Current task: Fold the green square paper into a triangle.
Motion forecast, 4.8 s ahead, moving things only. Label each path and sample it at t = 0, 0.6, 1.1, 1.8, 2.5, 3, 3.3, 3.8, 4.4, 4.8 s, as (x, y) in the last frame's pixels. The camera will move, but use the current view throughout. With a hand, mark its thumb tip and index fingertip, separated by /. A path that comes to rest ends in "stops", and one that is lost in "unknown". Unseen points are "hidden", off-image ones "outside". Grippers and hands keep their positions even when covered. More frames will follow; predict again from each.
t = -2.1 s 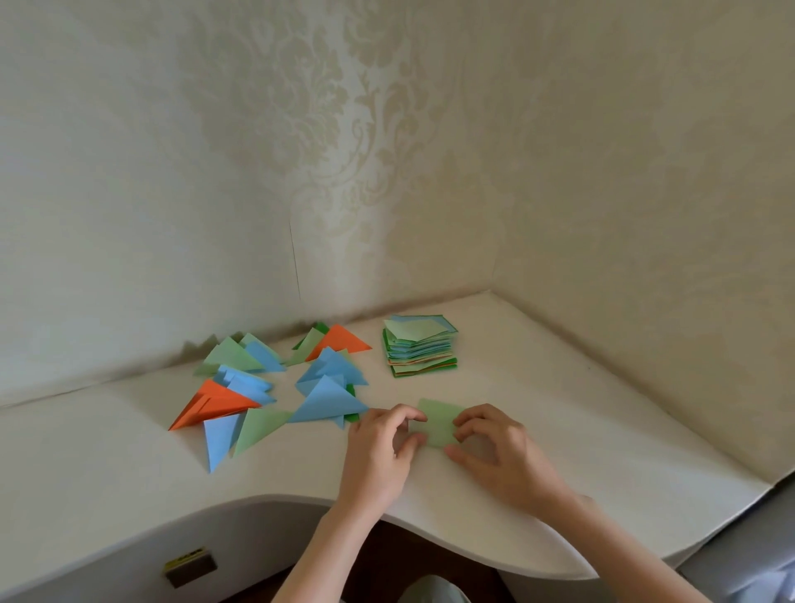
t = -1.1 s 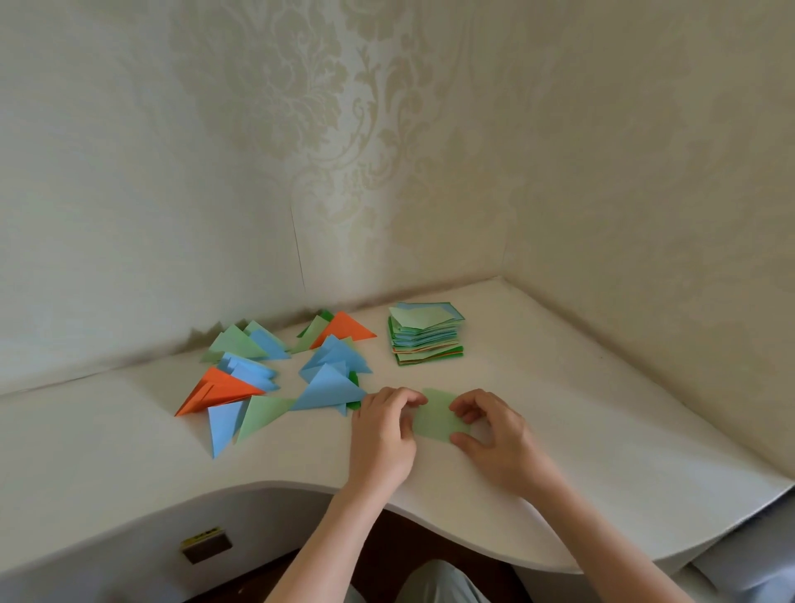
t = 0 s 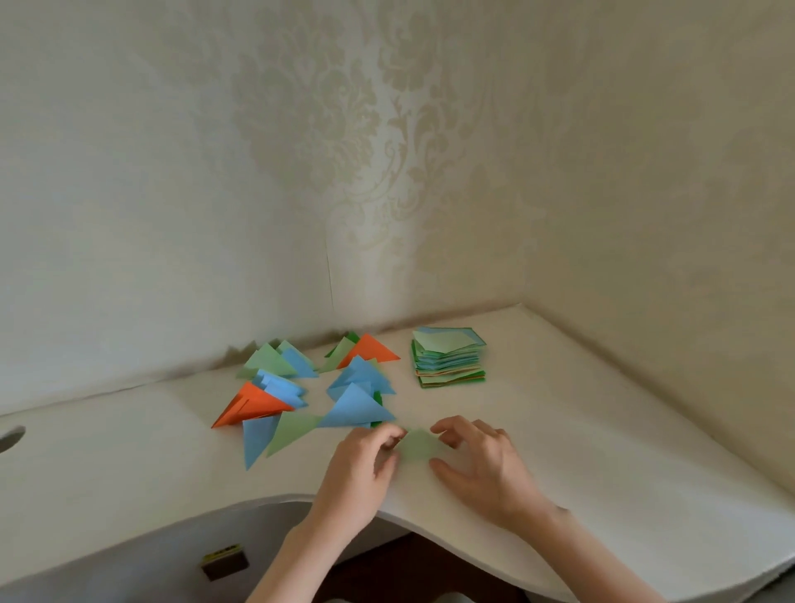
light green paper: (420, 446) (412, 441) (411, 447) (407, 440) (355, 418) (359, 420) (345, 428) stops
light green paper: (445, 339) (445, 339) (445, 339) (445, 339) (432, 336) (459, 413) (449, 426) (450, 428) stops
left hand: (397, 452)/(408, 436) (407, 436)/(401, 409) (376, 453)/(391, 427) (391, 440)/(392, 428) (343, 422)/(342, 420) (349, 422)/(348, 426) (417, 441)/(420, 425) (435, 436)/(438, 425) (409, 431)/(432, 422) (414, 447)/(436, 430)
right hand: (432, 457)/(431, 427) (423, 446)/(434, 424) (431, 442)/(434, 426) (432, 433)/(434, 421) (434, 348)/(433, 344) (449, 417)/(453, 416) (442, 453)/(445, 453) (440, 446)/(446, 422) (448, 446)/(455, 442) (457, 438)/(458, 445)

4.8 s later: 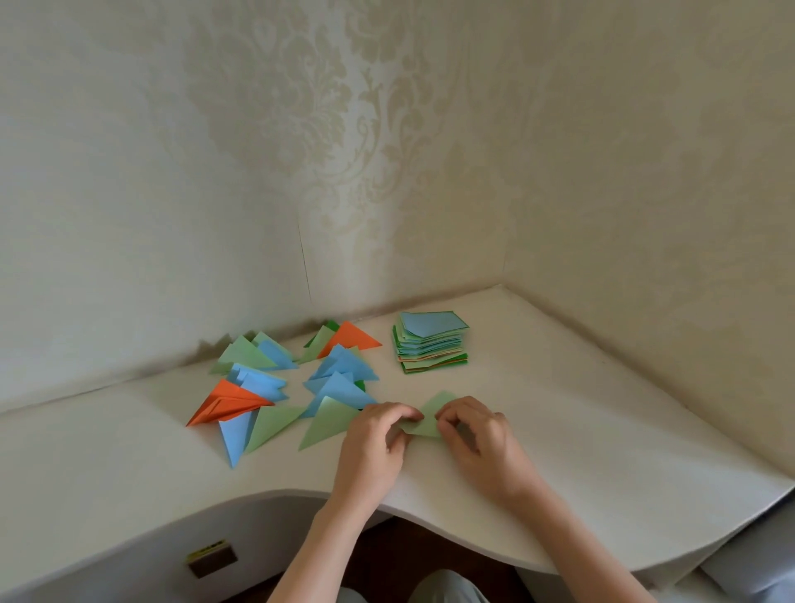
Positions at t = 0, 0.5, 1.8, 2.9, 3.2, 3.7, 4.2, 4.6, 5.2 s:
light green paper: (430, 416) (425, 417) (436, 421) (411, 415) (409, 414) (407, 420) (408, 415) (407, 415) (346, 415)
left hand: (399, 434)/(421, 415) (419, 424)/(420, 405) (415, 426)/(425, 405) (403, 418)/(394, 399) (407, 411)/(395, 388) (383, 421)/(386, 400) (409, 408)/(398, 389) (397, 413)/(403, 394) (338, 423)/(338, 404)
right hand: (442, 422)/(444, 428) (439, 436)/(437, 432) (451, 439)/(442, 399) (416, 416)/(419, 403) (410, 419)/(418, 403) (422, 422)/(421, 399) (422, 418)/(420, 399) (417, 420)/(420, 403) (433, 348)/(434, 330)

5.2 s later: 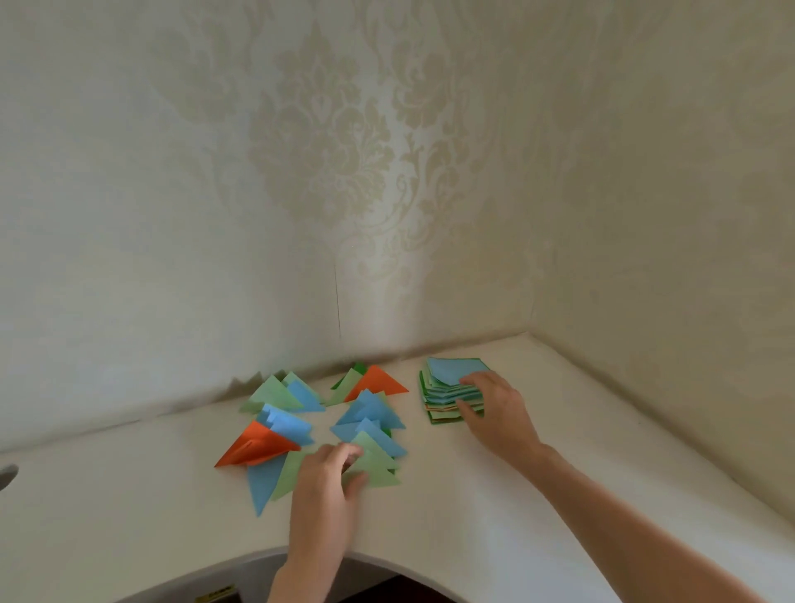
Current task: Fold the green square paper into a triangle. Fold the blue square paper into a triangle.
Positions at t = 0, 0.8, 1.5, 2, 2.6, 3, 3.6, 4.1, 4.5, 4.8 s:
blue paper: (455, 369) (454, 375) (486, 408) (502, 451) (493, 453) (493, 453) (497, 460) (489, 459) (490, 465) (487, 466)
left hand: (364, 475)/(365, 455) (361, 464)/(372, 462) (414, 452)/(413, 432) (485, 482)/(485, 455) (484, 473)/(489, 457) (449, 474)/(480, 452) (470, 474)/(485, 465) (487, 474)/(486, 453) (481, 476)/(486, 446) (460, 474)/(483, 447)
right hand: (461, 400)/(462, 380) (450, 381)/(451, 395) (483, 432)/(486, 428) (492, 482)/(489, 476) (498, 483)/(495, 461) (494, 483)/(494, 478) (517, 479)/(515, 482) (496, 480)/(501, 485) (497, 485)/(493, 468) (508, 489)/(498, 463)

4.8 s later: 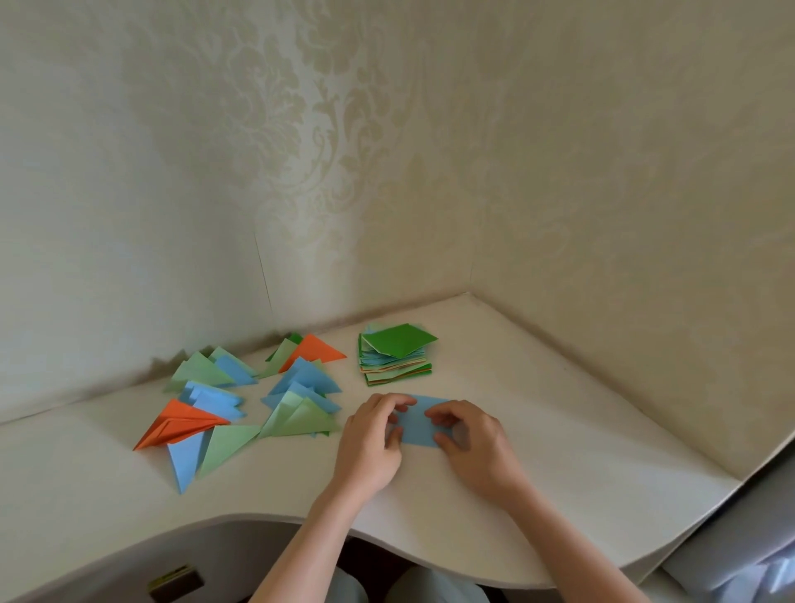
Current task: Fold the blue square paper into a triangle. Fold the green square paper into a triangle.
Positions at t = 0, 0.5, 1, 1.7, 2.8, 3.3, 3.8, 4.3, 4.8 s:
blue paper: (420, 420) (431, 422) (411, 435) (389, 421) (402, 428) (386, 432) (295, 445) (296, 421) (322, 428)
dark green paper: (400, 339) (400, 339) (400, 339) (400, 339) (400, 339) (400, 339) (400, 339) (387, 342) (415, 399)
left hand: (394, 430)/(414, 402) (440, 447)/(435, 416) (403, 448)/(399, 442) (392, 416)/(379, 404) (393, 416)/(380, 404) (368, 420)/(375, 405) (291, 440)/(294, 424) (297, 425)/(305, 426) (329, 418)/(324, 407)
right hand: (439, 439)/(429, 416) (466, 438)/(437, 414) (447, 453)/(419, 413) (396, 421)/(405, 418) (422, 426)/(417, 416) (417, 427)/(414, 420) (399, 365)/(401, 350) (390, 358)/(396, 354) (434, 424)/(435, 425)

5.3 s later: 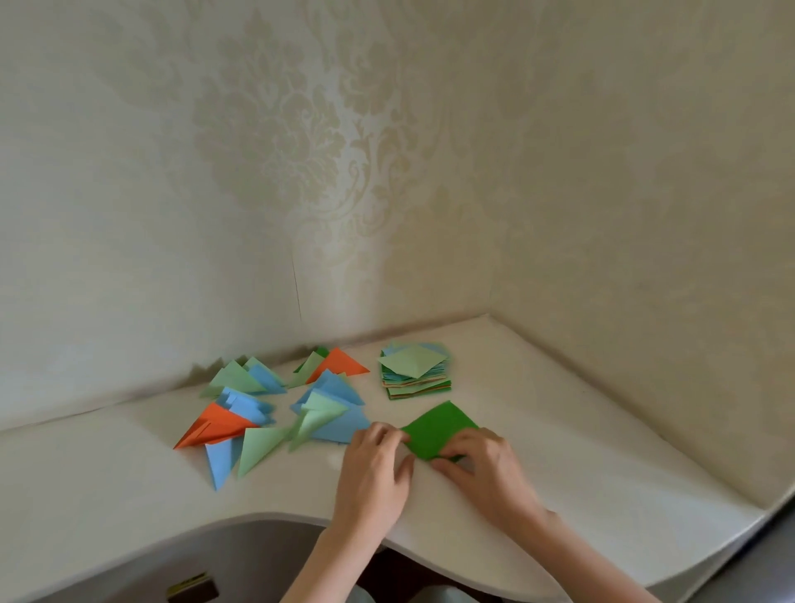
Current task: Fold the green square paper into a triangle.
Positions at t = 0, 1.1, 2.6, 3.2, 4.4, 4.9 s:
dark green paper: (439, 429) (444, 425) (448, 438) (447, 434) (440, 457) (415, 446)
left hand: (410, 451)/(409, 436) (435, 457)/(440, 441) (423, 453)/(429, 453) (444, 442)/(435, 429) (451, 479)/(436, 433) (385, 458)/(392, 448)
right hand: (431, 459)/(435, 456) (441, 457)/(445, 452) (458, 467)/(462, 466) (448, 460)/(462, 463) (507, 485)/(464, 436) (434, 459)/(433, 442)

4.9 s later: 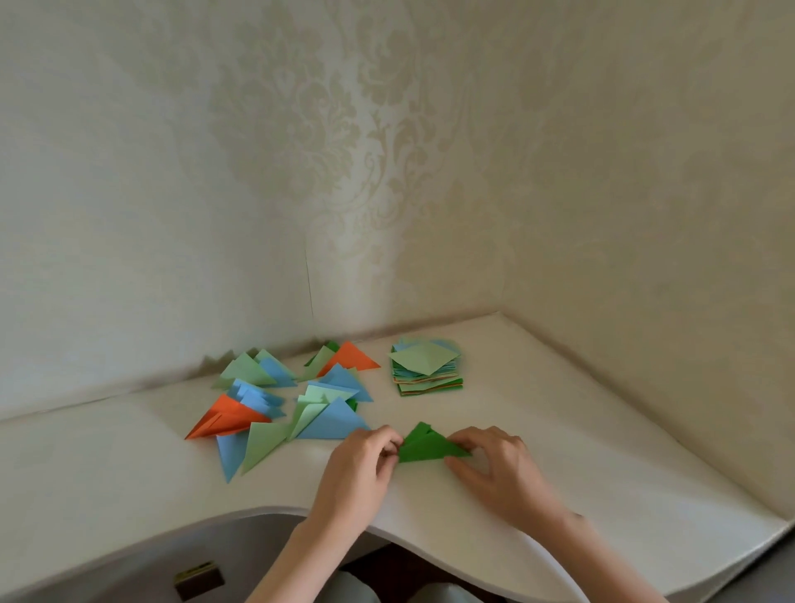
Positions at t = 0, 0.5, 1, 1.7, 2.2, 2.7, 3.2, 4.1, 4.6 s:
dark green paper: (427, 444) (430, 439) (424, 442) (428, 442) (350, 436) (347, 429) (328, 424) stops
light green paper: (424, 358) (424, 358) (424, 358) (424, 358) (424, 358) (424, 357) (455, 430) stops
left hand: (396, 455)/(404, 445) (422, 434)/(410, 421) (390, 446)/(401, 434) (416, 436)/(411, 416) (330, 435)/(331, 422) (324, 440)/(332, 433) (408, 440)/(419, 425) (443, 448)/(452, 440) (428, 464)/(450, 439)
right hand: (447, 457)/(445, 441) (426, 439)/(442, 433) (448, 449)/(449, 431) (453, 447)/(446, 436) (430, 385)/(432, 375) (432, 370)/(434, 368) (466, 473)/(468, 467) (449, 461)/(452, 447) (456, 460)/(458, 460)

